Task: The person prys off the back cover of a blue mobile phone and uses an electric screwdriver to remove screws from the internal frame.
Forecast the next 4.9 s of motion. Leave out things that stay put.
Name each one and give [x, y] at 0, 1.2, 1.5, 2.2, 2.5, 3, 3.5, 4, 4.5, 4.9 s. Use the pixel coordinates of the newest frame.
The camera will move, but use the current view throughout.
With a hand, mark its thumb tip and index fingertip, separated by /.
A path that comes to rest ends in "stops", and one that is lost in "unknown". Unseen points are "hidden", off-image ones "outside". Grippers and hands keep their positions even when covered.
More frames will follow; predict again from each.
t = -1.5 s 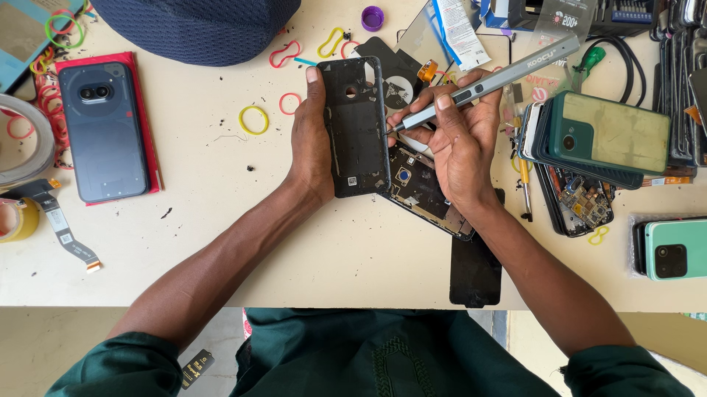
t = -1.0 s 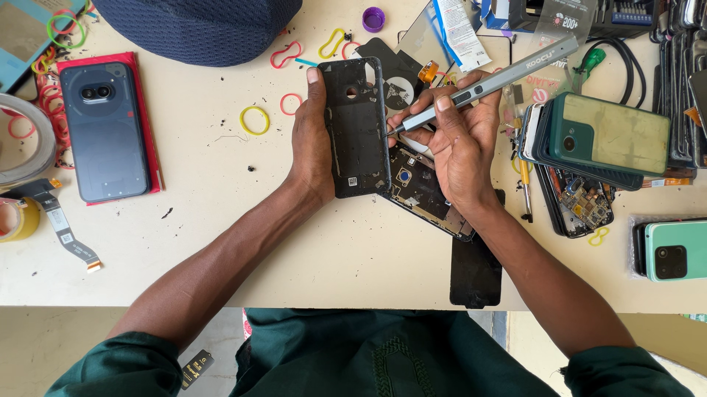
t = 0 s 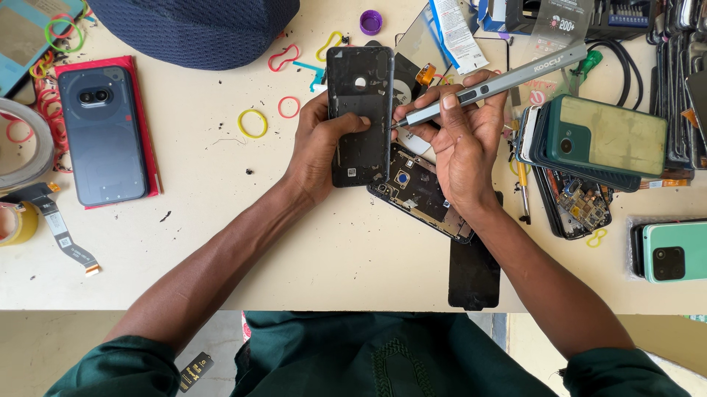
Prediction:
black phone back cover: [360, 116] [354, 108] [354, 108] [353, 108] [352, 107] [347, 105] [346, 104] stops
gray electric screwdriver: [492, 86] [490, 90] [490, 90] [486, 90] [483, 90] [483, 89] [483, 87] [479, 89] stops
left hand: [364, 121]/[371, 103] [360, 104]/[369, 97] [361, 104]/[370, 98] [359, 104]/[369, 97] [358, 101]/[368, 95] [352, 100]/[363, 93] [349, 98]/[362, 90] stops
right hand: [449, 101]/[464, 83] [444, 102]/[461, 84] [446, 101]/[461, 85] [442, 104]/[457, 88] [440, 103]/[455, 87] [438, 104]/[453, 88] stops

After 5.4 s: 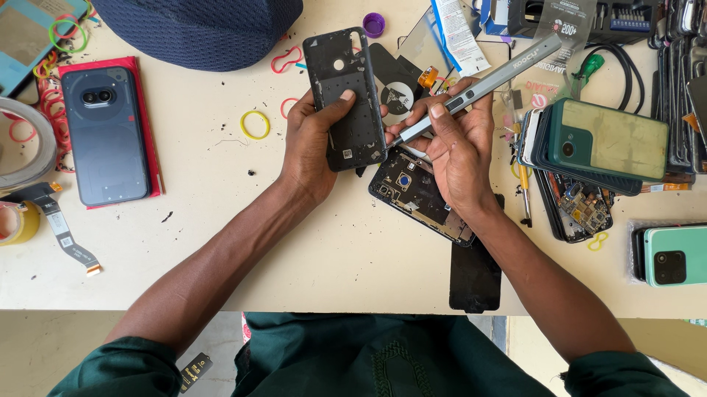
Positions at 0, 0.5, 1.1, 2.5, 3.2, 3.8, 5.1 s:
left hand: [349, 94]/[362, 86] [348, 87]/[362, 87] [344, 90]/[359, 89] stops

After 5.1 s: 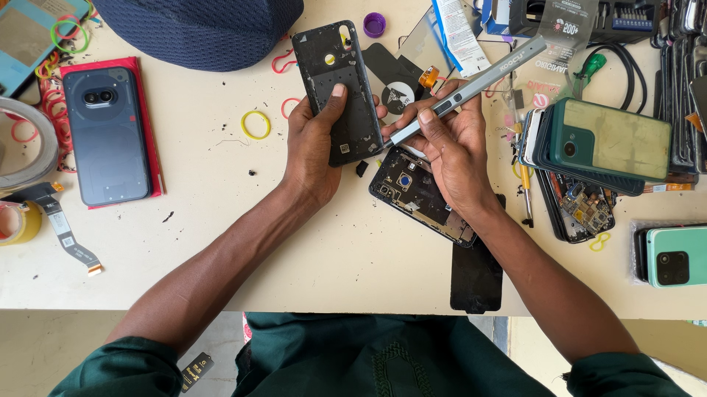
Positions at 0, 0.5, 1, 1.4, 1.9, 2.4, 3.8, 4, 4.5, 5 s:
black phone back cover: [338, 94] [338, 93] [338, 93] [340, 93] [340, 93] [340, 94] [341, 94] [340, 93] [337, 78] [341, 75]
left hand: [339, 88]/[359, 92] [338, 87]/[359, 92] [338, 86]/[358, 90] [340, 87]/[359, 90] [340, 89]/[358, 91] [342, 89]/[358, 92] [342, 89]/[360, 94] [342, 89]/[360, 92] [308, 76]/[376, 74] [327, 98]/[353, 47]
right hand: [425, 112]/[436, 97] [425, 113]/[434, 96] [423, 113]/[434, 96] [420, 115]/[433, 98] [417, 117]/[432, 100] [417, 116]/[431, 99] [417, 116]/[431, 100] [416, 117]/[430, 99] [435, 103]/[447, 89] [457, 90]/[454, 85]

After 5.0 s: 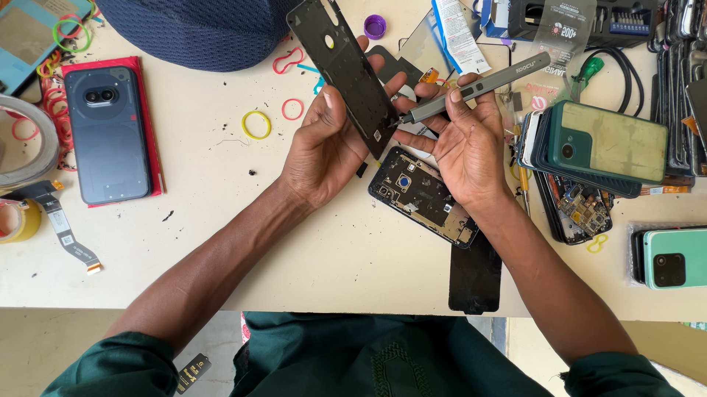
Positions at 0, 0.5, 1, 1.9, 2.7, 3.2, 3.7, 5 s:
black phone back cover: [344, 75] [357, 118] [345, 108] stops
gray electric screwdriver: [475, 89] [496, 84] [502, 86] stops
left hand: [329, 97]/[356, 48] [400, 159]/[390, 84] [379, 156]/[376, 77] stops
right hand: [458, 91]/[456, 86] [481, 80]/[481, 75] [479, 83]/[484, 73] [477, 85]/[483, 76] stops

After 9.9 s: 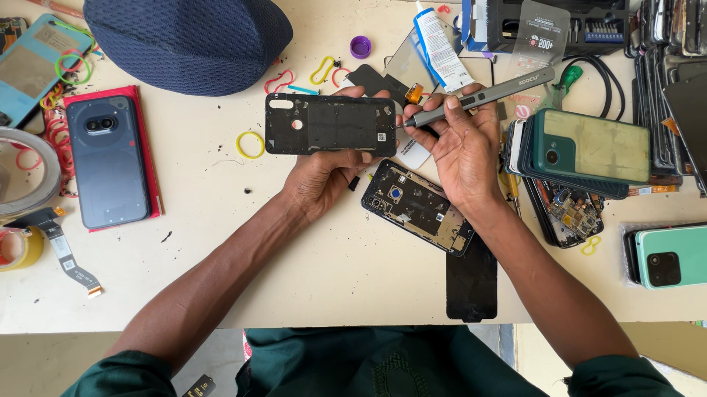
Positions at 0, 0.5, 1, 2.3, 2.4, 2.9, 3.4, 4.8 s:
gray electric screwdriver: [478, 98] [478, 98] [483, 96] [500, 93] [505, 94] [504, 96] [500, 94] [492, 90]
left hand: [360, 171]/[360, 90] [360, 167]/[358, 88] [364, 169]/[361, 86] [389, 170]/[370, 87] [391, 170]/[371, 89] [391, 168]/[365, 86] [388, 164]/[361, 86] [383, 161]/[361, 82]
right hand: [451, 99]/[456, 94] [451, 98]/[453, 95] [456, 96]/[460, 90] [472, 98]/[479, 91] [474, 99]/[481, 91] [473, 102]/[480, 91] [468, 104]/[477, 92] [461, 95]/[471, 81]

